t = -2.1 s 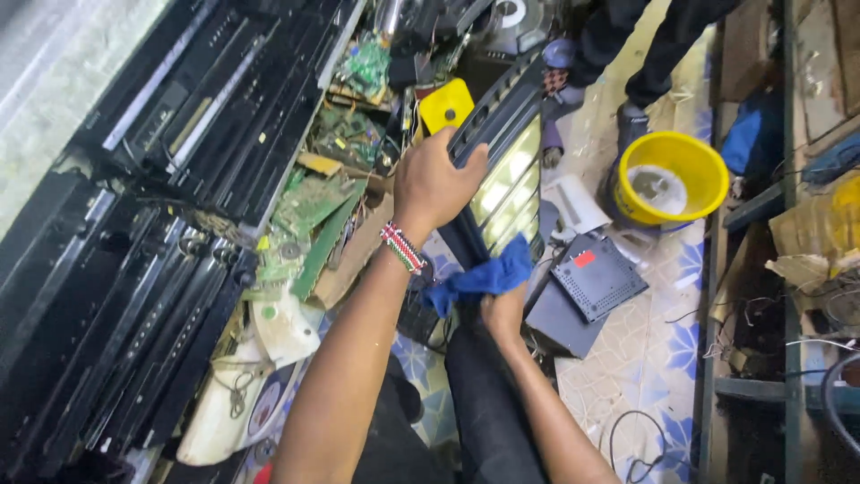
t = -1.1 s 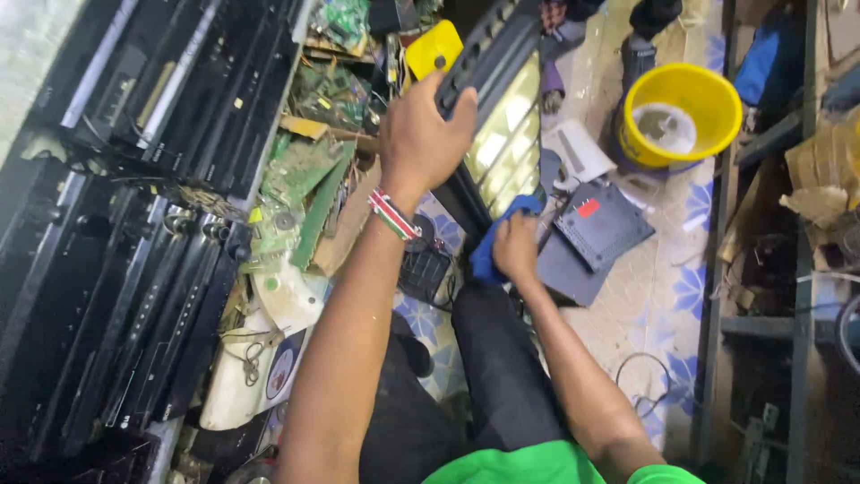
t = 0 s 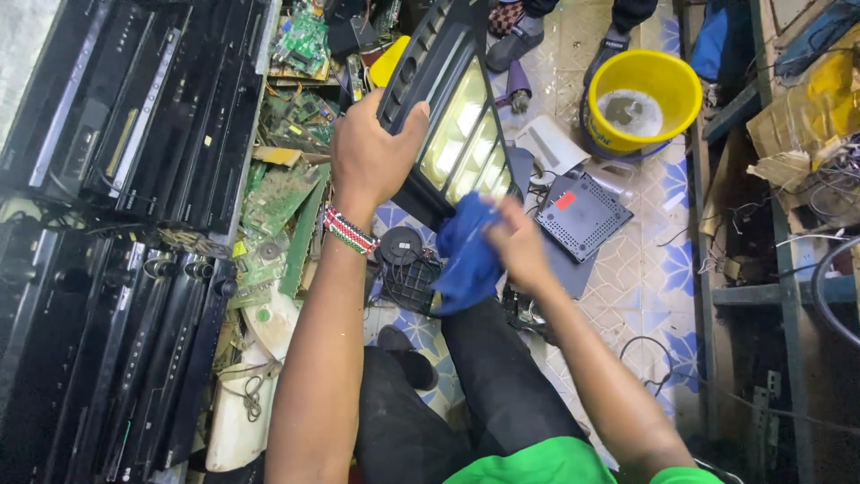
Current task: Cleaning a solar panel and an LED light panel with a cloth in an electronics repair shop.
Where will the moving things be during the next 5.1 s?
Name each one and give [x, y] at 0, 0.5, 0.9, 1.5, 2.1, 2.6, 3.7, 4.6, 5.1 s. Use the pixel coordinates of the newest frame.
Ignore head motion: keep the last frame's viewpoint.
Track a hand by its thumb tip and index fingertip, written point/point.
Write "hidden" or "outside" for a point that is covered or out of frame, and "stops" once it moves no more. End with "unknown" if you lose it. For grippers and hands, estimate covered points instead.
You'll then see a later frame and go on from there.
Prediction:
black solar LED light panel: [457, 134] [456, 131] [441, 82] [457, 152] [465, 134] [476, 148] [484, 132] [474, 134] [469, 135]
blue cloth: [468, 253] [494, 136] [448, 200] [491, 121] [513, 198] [494, 244] [519, 207] [482, 251] [467, 251]
left hand: [424, 104]/[398, 106] [442, 111]/[427, 128] [386, 84]/[389, 142] [440, 98]/[422, 125] [437, 110]/[383, 98] [420, 102]/[392, 118] [434, 97]/[404, 119] [427, 97]/[392, 123] [432, 97]/[399, 119]
right hand: [490, 230]/[480, 197] [482, 170]/[495, 128] [441, 208]/[475, 127] [503, 58]/[510, 73] [513, 188]/[517, 185] [506, 217]/[515, 236] [510, 233]/[514, 205] [471, 253]/[492, 241] [468, 264]/[465, 243]

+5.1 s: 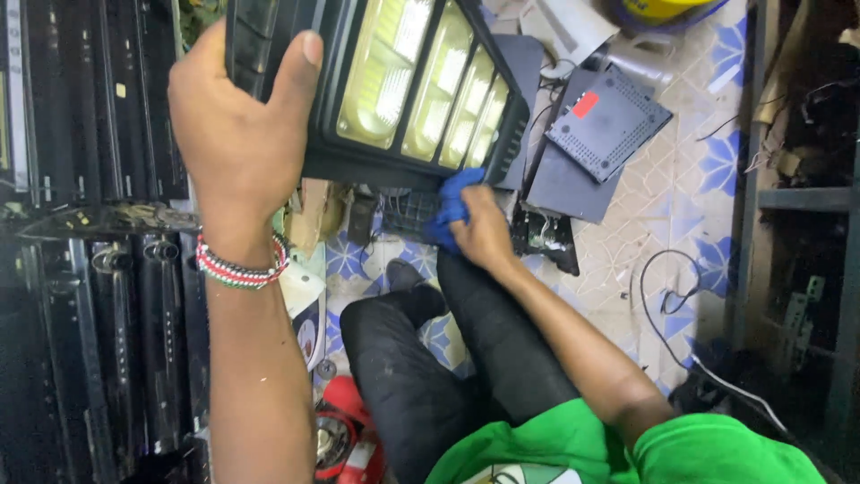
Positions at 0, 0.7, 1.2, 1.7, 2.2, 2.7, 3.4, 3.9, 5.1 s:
black solar LED light panel: [403, 87] [412, 82] [416, 72] [402, 67] [389, 56] [409, 61] stops
blue cloth: [453, 204] [453, 199] [512, 147] [519, 134] [507, 145] [508, 139] [519, 150] [518, 147] [515, 154]
left hand: [318, 35]/[285, 75] [310, 27]/[272, 76] [311, 32]/[280, 68] [305, 35]/[283, 72] [311, 44]/[286, 106] [302, 27]/[282, 91] [313, 30]/[299, 104] [301, 24]/[296, 96] [304, 27]/[307, 88]
right hand: [455, 220]/[450, 194] [453, 209]/[458, 209] [520, 157]/[521, 119] [533, 134]/[535, 106] [517, 147]/[522, 115] [518, 147]/[527, 111] [524, 160]/[537, 123] [527, 157]/[532, 113] [521, 160]/[530, 112]

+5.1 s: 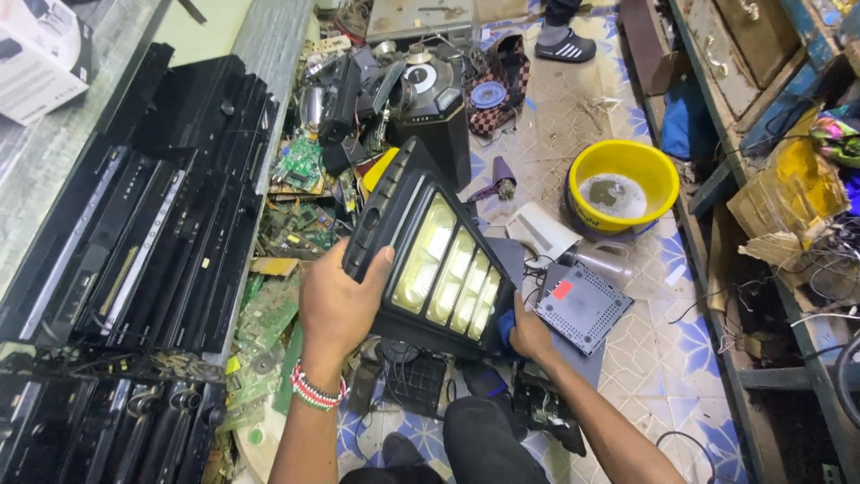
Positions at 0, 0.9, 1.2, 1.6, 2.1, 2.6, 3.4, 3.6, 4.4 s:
blue cloth: [507, 325] [497, 334] [503, 335] [505, 329] [490, 349] [493, 341] [503, 339] [509, 344] [482, 372]
left hand: [385, 243]/[378, 270] [384, 244]/[379, 269] [385, 246]/[379, 272] [380, 244]/[378, 273] [389, 244]/[372, 264] [393, 243]/[374, 261] [393, 241]/[369, 259] [392, 242]/[362, 268] [373, 242]/[352, 273]
right hand: [512, 331]/[516, 294] [505, 338]/[508, 301] [508, 342]/[514, 303] [512, 333]/[520, 300] [500, 345]/[507, 305] [502, 347]/[516, 308] [513, 346]/[506, 325] [522, 349]/[515, 341] [502, 368]/[485, 355]

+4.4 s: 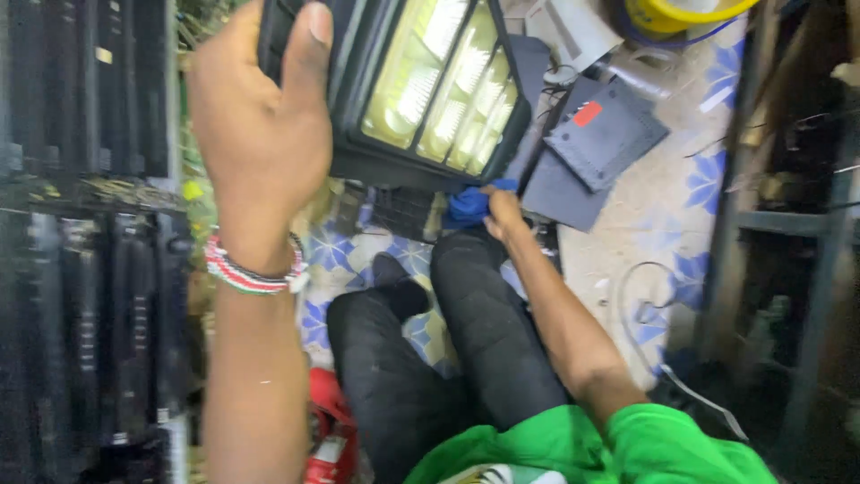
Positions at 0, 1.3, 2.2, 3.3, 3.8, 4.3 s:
black solar LED light panel: [427, 83] [374, 199] [364, 201] [352, 246] [386, 275] [378, 223]
blue cloth: [470, 204] [509, 205] [503, 145] [501, 234] [502, 202] [520, 162]
left hand: [318, 8]/[287, 78] [224, 269]/[201, 317] [212, 261]/[192, 323] [229, 345]/[210, 414] unknown
right hand: [493, 202]/[477, 187] [532, 191]/[530, 188] [520, 169]/[510, 146] [498, 186]/[482, 210] [499, 138]/[507, 166] [542, 90]/[539, 110]

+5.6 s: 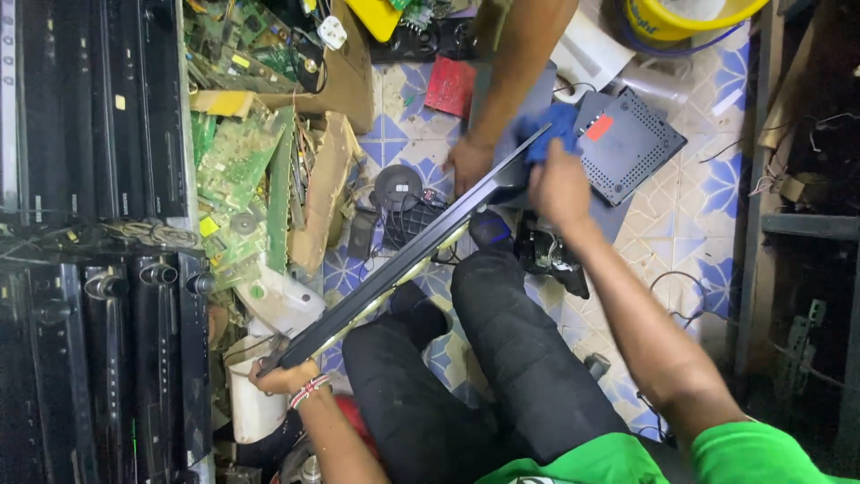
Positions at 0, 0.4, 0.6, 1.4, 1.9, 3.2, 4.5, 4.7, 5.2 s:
black solar LED light panel: [410, 253] [422, 271] [421, 285] [499, 413] [505, 370] [634, 273] outside outside outside
blue cloth: [552, 132] [536, 267] [525, 284] [632, 397] [599, 340] [617, 322] outside outside outside
left hand: [256, 363]/[265, 363] [246, 380]/[263, 386] [237, 395]/[259, 402] outside outside outside outside outside outside
right hand: [538, 170]/[548, 159] [514, 213]/[535, 246] [522, 227]/[514, 235] [641, 351]/[622, 336] [611, 292]/[586, 289] [673, 298]/[630, 294] outside outside outside

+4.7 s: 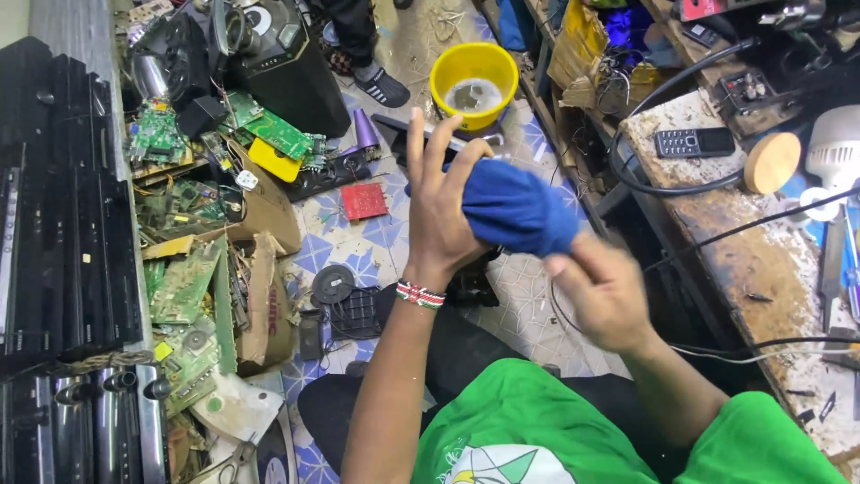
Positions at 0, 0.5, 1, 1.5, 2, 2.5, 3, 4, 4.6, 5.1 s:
black solar LED light panel: [470, 159] [456, 154] [475, 181] [465, 200] [454, 197] [458, 196] [457, 198] [457, 200] [467, 191] [516, 170]
blue cloth: [517, 208] [513, 198] [450, 207] [402, 125] [414, 263] [325, 362] [326, 345] [349, 353] [352, 354] [355, 353]
left hand: [508, 197]/[493, 149] [512, 197]/[503, 142] [429, 217]/[419, 170] [430, 156]/[403, 133] [374, 251]/[386, 239] [301, 375]/[307, 350] [292, 359]/[303, 335] [324, 347]/[345, 334] [330, 346]/[346, 334] [333, 344]/[349, 331]
right hand: [550, 259]/[536, 220] [589, 164]/[592, 131] [464, 113]/[457, 115] [469, 136]/[462, 121] [468, 161]/[458, 143] [473, 153]/[466, 133] [470, 149]/[463, 127] [468, 166]/[469, 123] [477, 153]/[490, 144] [538, 104]/[576, 117]

